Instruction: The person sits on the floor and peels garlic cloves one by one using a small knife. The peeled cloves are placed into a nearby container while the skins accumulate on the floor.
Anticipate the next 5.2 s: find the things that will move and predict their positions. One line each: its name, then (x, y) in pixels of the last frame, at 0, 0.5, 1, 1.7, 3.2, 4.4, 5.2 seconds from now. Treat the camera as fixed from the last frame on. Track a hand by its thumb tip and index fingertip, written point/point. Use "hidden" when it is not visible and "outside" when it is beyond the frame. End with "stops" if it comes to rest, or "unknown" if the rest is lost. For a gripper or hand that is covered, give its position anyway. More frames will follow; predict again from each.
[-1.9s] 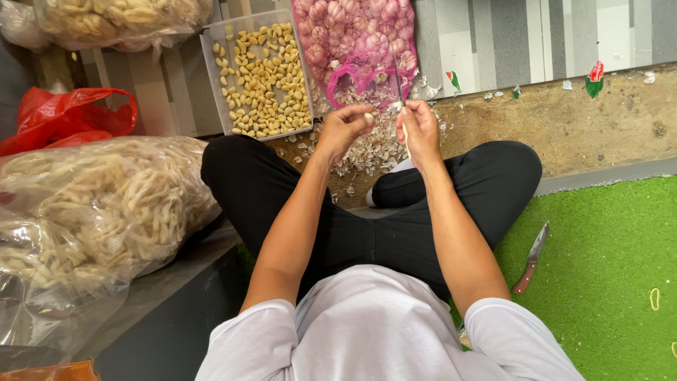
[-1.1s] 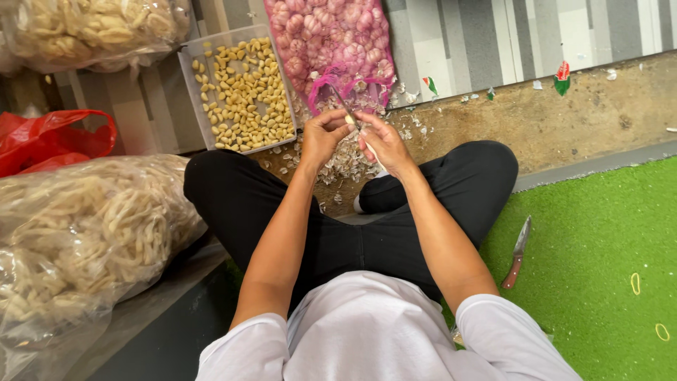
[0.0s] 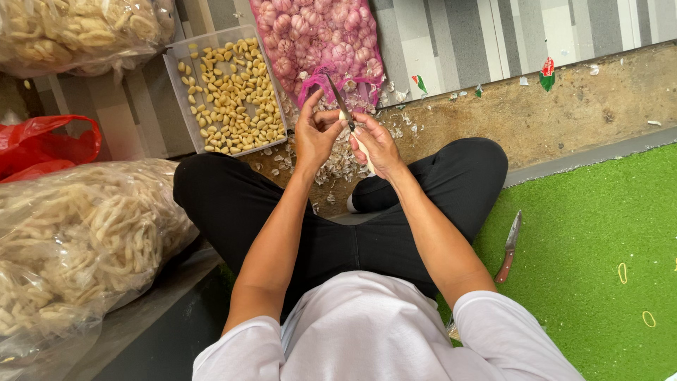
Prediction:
small white-handled knife: (349, 121) (353, 121) (352, 122) (352, 122) (374, 126) (356, 136) (348, 135)
left hand: (346, 121)/(322, 89) (345, 126)/(326, 90) (344, 123)/(324, 88) (340, 120)/(329, 94) (323, 113)/(330, 94) (351, 131)/(348, 116) (345, 137)/(344, 130)
right hand: (356, 129)/(347, 117) (360, 127)/(351, 121) (360, 128)/(350, 118) (360, 128)/(348, 116) (378, 139)/(376, 125) (364, 143)/(352, 120) (354, 144)/(343, 125)

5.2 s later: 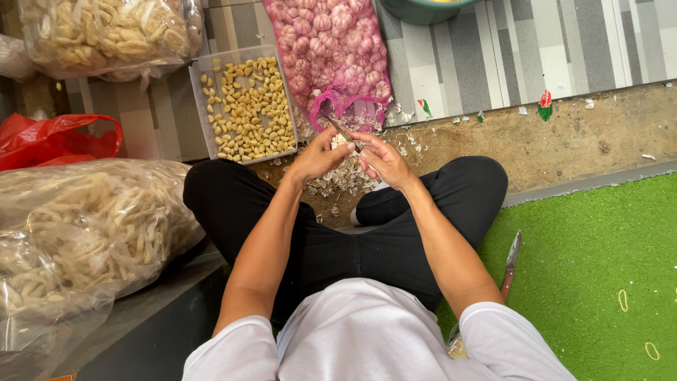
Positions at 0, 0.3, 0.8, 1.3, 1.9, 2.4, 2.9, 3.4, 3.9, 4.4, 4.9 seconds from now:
left hand: (353, 146)/(353, 140) (346, 134)/(349, 131) (343, 129)/(344, 131) (350, 136)/(349, 128) (350, 136)/(351, 131) (345, 130)/(346, 122) (348, 130)/(350, 123) (347, 133)/(351, 123) (345, 132)/(346, 122) (345, 131)/(347, 125) (347, 135)/(350, 127)

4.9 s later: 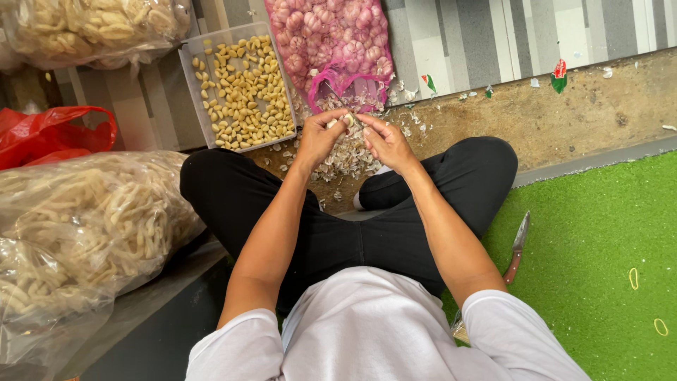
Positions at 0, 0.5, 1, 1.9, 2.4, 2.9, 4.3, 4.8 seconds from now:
left hand: (348, 120)/(351, 112) (348, 122)/(352, 116) (348, 121)/(350, 111) (349, 122)/(350, 114) (350, 120)/(350, 113) (345, 119)/(346, 112) (350, 128)/(346, 126) (349, 129)/(345, 127)

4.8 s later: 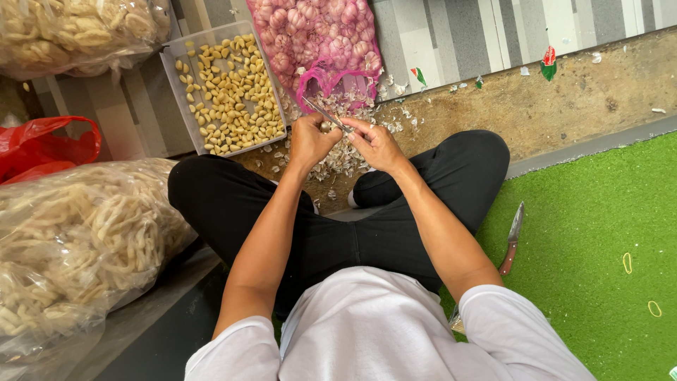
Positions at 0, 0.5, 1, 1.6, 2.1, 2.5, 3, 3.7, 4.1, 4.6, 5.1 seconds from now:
small white-handled knife: (343, 128) (346, 126) (348, 117) (349, 115) (348, 119) stops
cluster of garlic cloves: (326, 127) (331, 124) (329, 121) (326, 116) (323, 113) (328, 119) (329, 122) (329, 119) (329, 118) (325, 117) (323, 120)
left hand: (337, 129)/(333, 127) (337, 129)/(335, 121) (339, 121)/(339, 110) (330, 114)/(332, 105) (324, 113)/(326, 102) (325, 114)/(327, 104) (327, 113)/(328, 109) (329, 114)/(328, 109) (326, 113)/(329, 102) (335, 118)/(330, 103) (334, 119)/(322, 92)
right hand: (349, 138)/(342, 120) (349, 133)/(342, 117) (354, 127)/(346, 113) (357, 123)/(347, 111) (355, 127)/(347, 109) stops

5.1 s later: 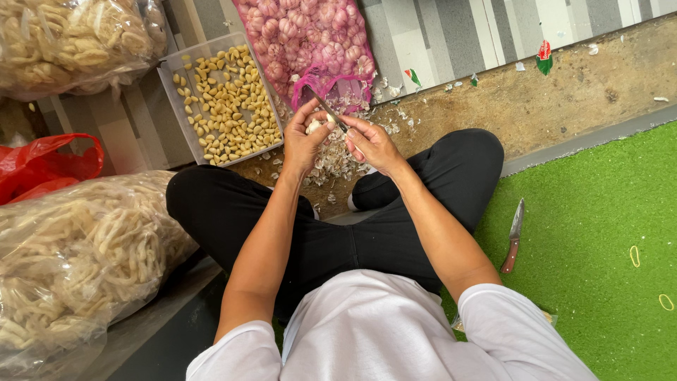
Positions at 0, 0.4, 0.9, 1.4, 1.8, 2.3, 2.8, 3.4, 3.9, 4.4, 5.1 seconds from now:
cluster of garlic cloves: (320, 126) (322, 123) (321, 122) (326, 127) (289, 118) (291, 125) (315, 125) (318, 128) (324, 125) (323, 124) (329, 127)
left hand: (331, 124)/(319, 99) (335, 124)/(319, 95) (331, 122)/(319, 94) (327, 122)/(320, 100) (288, 108)/(274, 102) (286, 115)/(288, 103) (316, 116)/(321, 111) (327, 118)/(327, 124) (334, 121)/(333, 117) (334, 120)/(332, 116) (340, 126)/(337, 118)
right hand: (349, 134)/(339, 118) (352, 132)/(341, 116) (351, 132)/(341, 115) (349, 133)/(341, 117) (357, 128)/(349, 113) (355, 130)/(354, 131) (348, 137)/(341, 128) (340, 143)/(337, 117) (345, 136)/(340, 115) (347, 136)/(340, 116) (350, 134)/(345, 119)

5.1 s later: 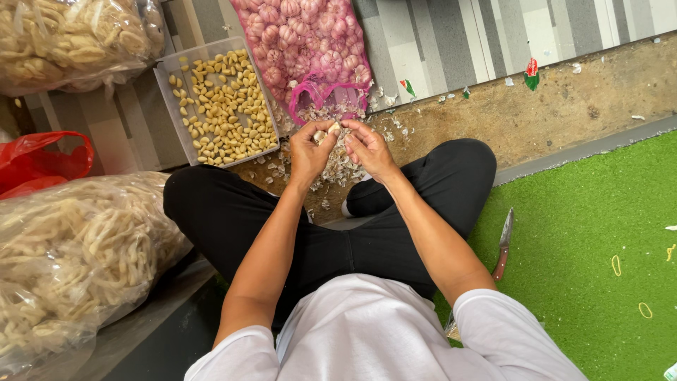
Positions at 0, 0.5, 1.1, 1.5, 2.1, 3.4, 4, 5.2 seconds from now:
small white-handled knife: (344, 131) (345, 132) (355, 116) (352, 117) (354, 130) (347, 127) (352, 129) (347, 124)
cluster of garlic cloves: (326, 132) (326, 132) hidden hidden hidden (335, 120) (325, 122) (328, 125)
left hand: (336, 131)/(334, 124) (332, 131)/(333, 120) (117, 109)/(61, 105) (118, 156)/(30, 170) (156, 99)/(35, 57) (330, 114)/(340, 112) (335, 124)/(337, 111) (340, 130)/(340, 119)
right hand: (346, 139)/(341, 125) (350, 135)/(343, 124) (361, 126)/(355, 113) (359, 127)/(354, 114) (356, 136)/(349, 124) (353, 132)/(345, 120) (356, 129)/(350, 115) (353, 131)/(343, 122)

